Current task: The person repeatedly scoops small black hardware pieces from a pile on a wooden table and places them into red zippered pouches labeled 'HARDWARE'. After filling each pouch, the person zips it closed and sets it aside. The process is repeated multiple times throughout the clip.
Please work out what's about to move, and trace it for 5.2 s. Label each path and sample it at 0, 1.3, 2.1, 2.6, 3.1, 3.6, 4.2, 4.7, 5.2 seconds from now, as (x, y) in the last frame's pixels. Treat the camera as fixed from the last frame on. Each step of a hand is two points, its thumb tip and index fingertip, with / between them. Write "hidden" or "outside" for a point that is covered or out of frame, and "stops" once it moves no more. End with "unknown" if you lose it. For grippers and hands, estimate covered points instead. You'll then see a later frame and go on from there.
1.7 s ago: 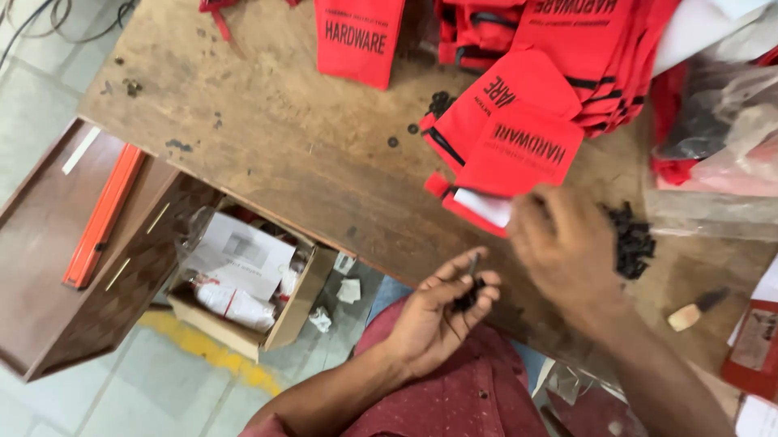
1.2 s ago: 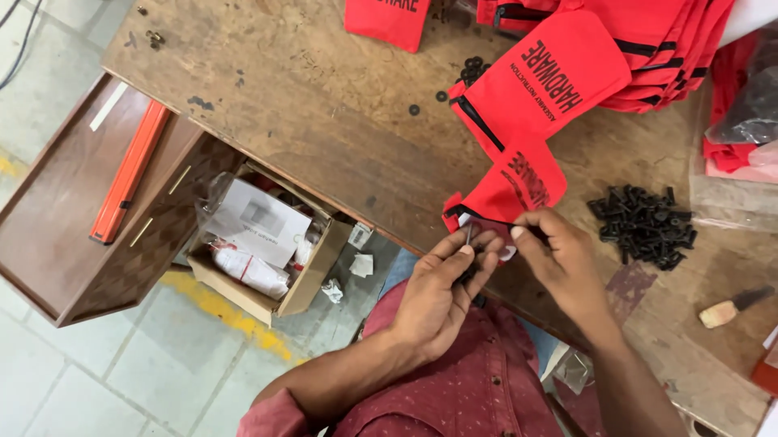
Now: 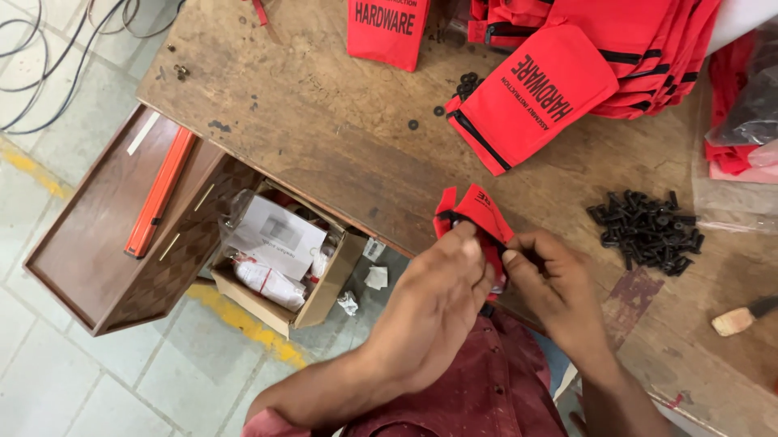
red HARDWARE zipper pouch: (478, 225) (483, 238) (478, 231) (491, 243) (523, 231) (513, 241) (478, 252) (476, 260) (427, 213)
left hand: (469, 241)/(481, 235) (454, 282)/(483, 258) (472, 275)/(488, 264) (489, 272)/(514, 233) (492, 278)/(487, 215) (471, 253)/(473, 220) (430, 234)/(444, 218) (428, 268)/(458, 232) (402, 209)/(395, 193)
right hand: (511, 259)/(506, 257) (505, 263)/(509, 250) (496, 272)/(486, 264) (504, 295)/(498, 289) (513, 261)/(507, 234) (493, 270)/(495, 244) (509, 260)/(509, 235) (504, 256)/(510, 239) (449, 240)/(453, 230)

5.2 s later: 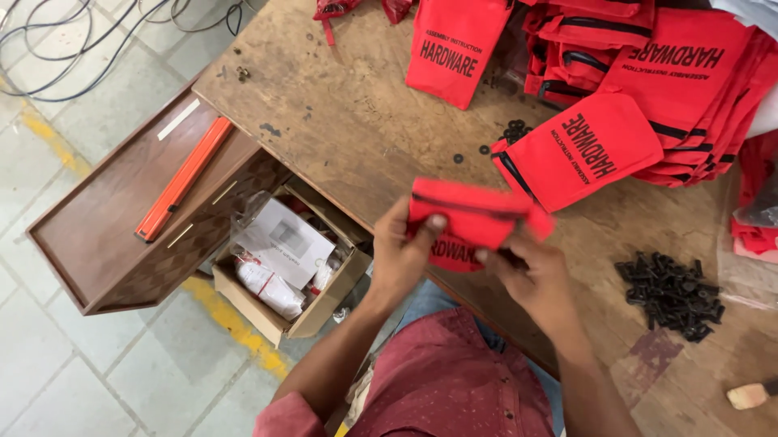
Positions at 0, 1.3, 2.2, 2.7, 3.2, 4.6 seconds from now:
red HARDWARE zipper pouch: (468, 225) (475, 56) stops
red HARDWARE zipper pouch: (577, 149) (577, 149) (547, 181) (545, 231) stops
handful of black screws: hidden hidden hidden hidden (639, 282) (632, 309)
few black screws: hidden hidden hidden hidden (686, 332) (727, 358)
left hand: (445, 216)/(441, 200) (508, 246)/(512, 218) (579, 234)/(560, 233) (640, 301)/(640, 276) (612, 296)/(649, 286) (625, 285)/(636, 304)
right hand: (483, 255)/(488, 246) (562, 309)/(567, 295) (611, 341)/(619, 332) (686, 332)/(714, 322) (670, 324)/(695, 322) (762, 366)/(735, 354)

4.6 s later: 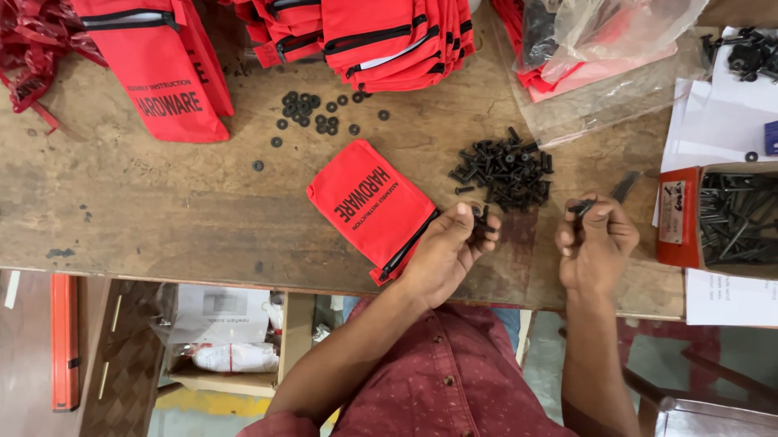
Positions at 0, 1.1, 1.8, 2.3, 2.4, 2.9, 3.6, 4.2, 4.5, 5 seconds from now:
handful of black screws: (481, 223) (471, 233) (467, 231) (464, 231) (465, 231) (469, 222) (467, 228) stops
few black screws: (580, 211) (492, 223) (502, 225) hidden hidden hidden hidden hidden hidden hidden
left hand: (464, 205)/(483, 215) (430, 196)/(492, 197) (422, 195)/(488, 193) (419, 195)/(485, 191) (424, 198)/(485, 191) (471, 237)/(486, 192) (459, 233)/(485, 188) (460, 245)/(486, 189) (476, 253)/(489, 191) (467, 230)/(488, 191)
right hand: (604, 204)/(585, 203) (503, 226)/(502, 214) (500, 230)/(501, 214) (538, 194)/(544, 181) (539, 195)/(545, 183) (562, 196)/(567, 190) (568, 197)/(570, 192) (572, 194)/(575, 192) stops

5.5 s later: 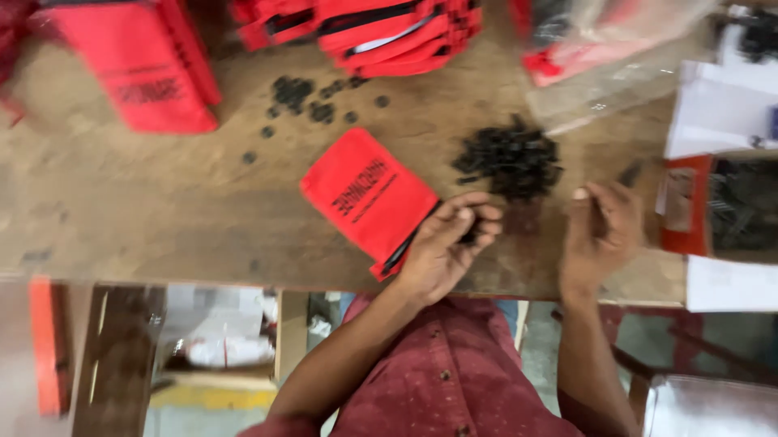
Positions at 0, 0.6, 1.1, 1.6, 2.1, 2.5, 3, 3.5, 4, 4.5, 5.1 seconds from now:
red HARDWARE zipper pouch: (370, 197) (370, 197) (370, 197) (375, 196) (382, 196) (380, 219) (367, 237) (340, 269) (343, 273) (150, 142) (83, 89)
handful of black screws: (468, 231) (477, 235) (479, 252) (377, 318) (369, 310) (349, 302) (337, 299) hidden hidden hidden hidden
metal hex key: hidden (762, 215) (500, 240) (381, 311) (382, 309) hidden hidden hidden hidden hidden hidden
left hand: (463, 216)/(482, 200) (467, 217)/(491, 204) (452, 221)/(495, 218) (363, 288)/(382, 292) (348, 287)/(368, 266) (305, 289)/(337, 267) (271, 286)/(325, 247) (246, 321)/(325, 264) outside/(228, 384) (116, 162)/(77, 140) (201, 110)/(41, 119)
right hand: (587, 194)/(590, 193) (760, 224)/(772, 209) (518, 249)/(522, 227) (422, 242)/(407, 230) (390, 253)/(389, 241) (383, 278)/(386, 278) (390, 280)/(390, 282) (389, 279)/(385, 280) (377, 272)/(363, 271) (352, 295)/(346, 278) (375, 286)/(370, 270)

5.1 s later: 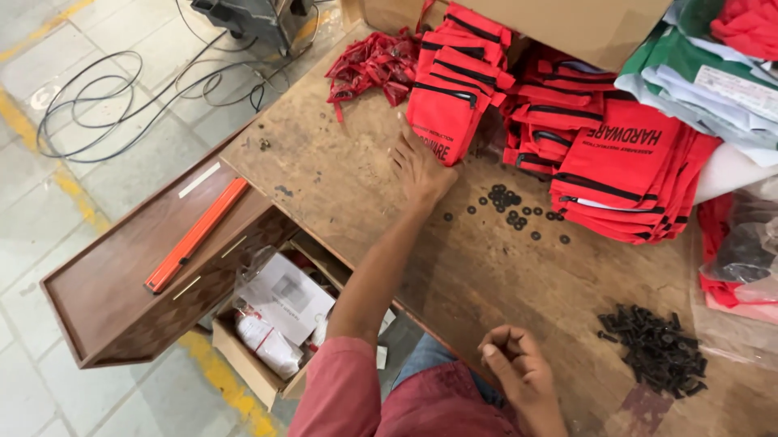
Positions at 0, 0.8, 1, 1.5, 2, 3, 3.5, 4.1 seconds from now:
red HARDWARE zipper pouch: (442, 119) (482, 134) stops
handful of black screws: hidden hidden hidden (625, 327) (570, 330) (566, 322) (567, 328) (554, 321)
left hand: (463, 165)/(398, 116) (477, 169)/(412, 116) (497, 230)/(486, 202) (602, 344)/(638, 330) (563, 342)/(587, 333) (562, 314)/(582, 315) (550, 299)/(592, 319) (527, 284)/(579, 304)
right hand: (489, 352)/(491, 338) (513, 371)/(513, 359) (585, 373)/(589, 364) (651, 386)/(660, 376) (655, 391)/(663, 385) (670, 399)/(677, 398) (652, 385)/(658, 380) (601, 322)/(605, 315)

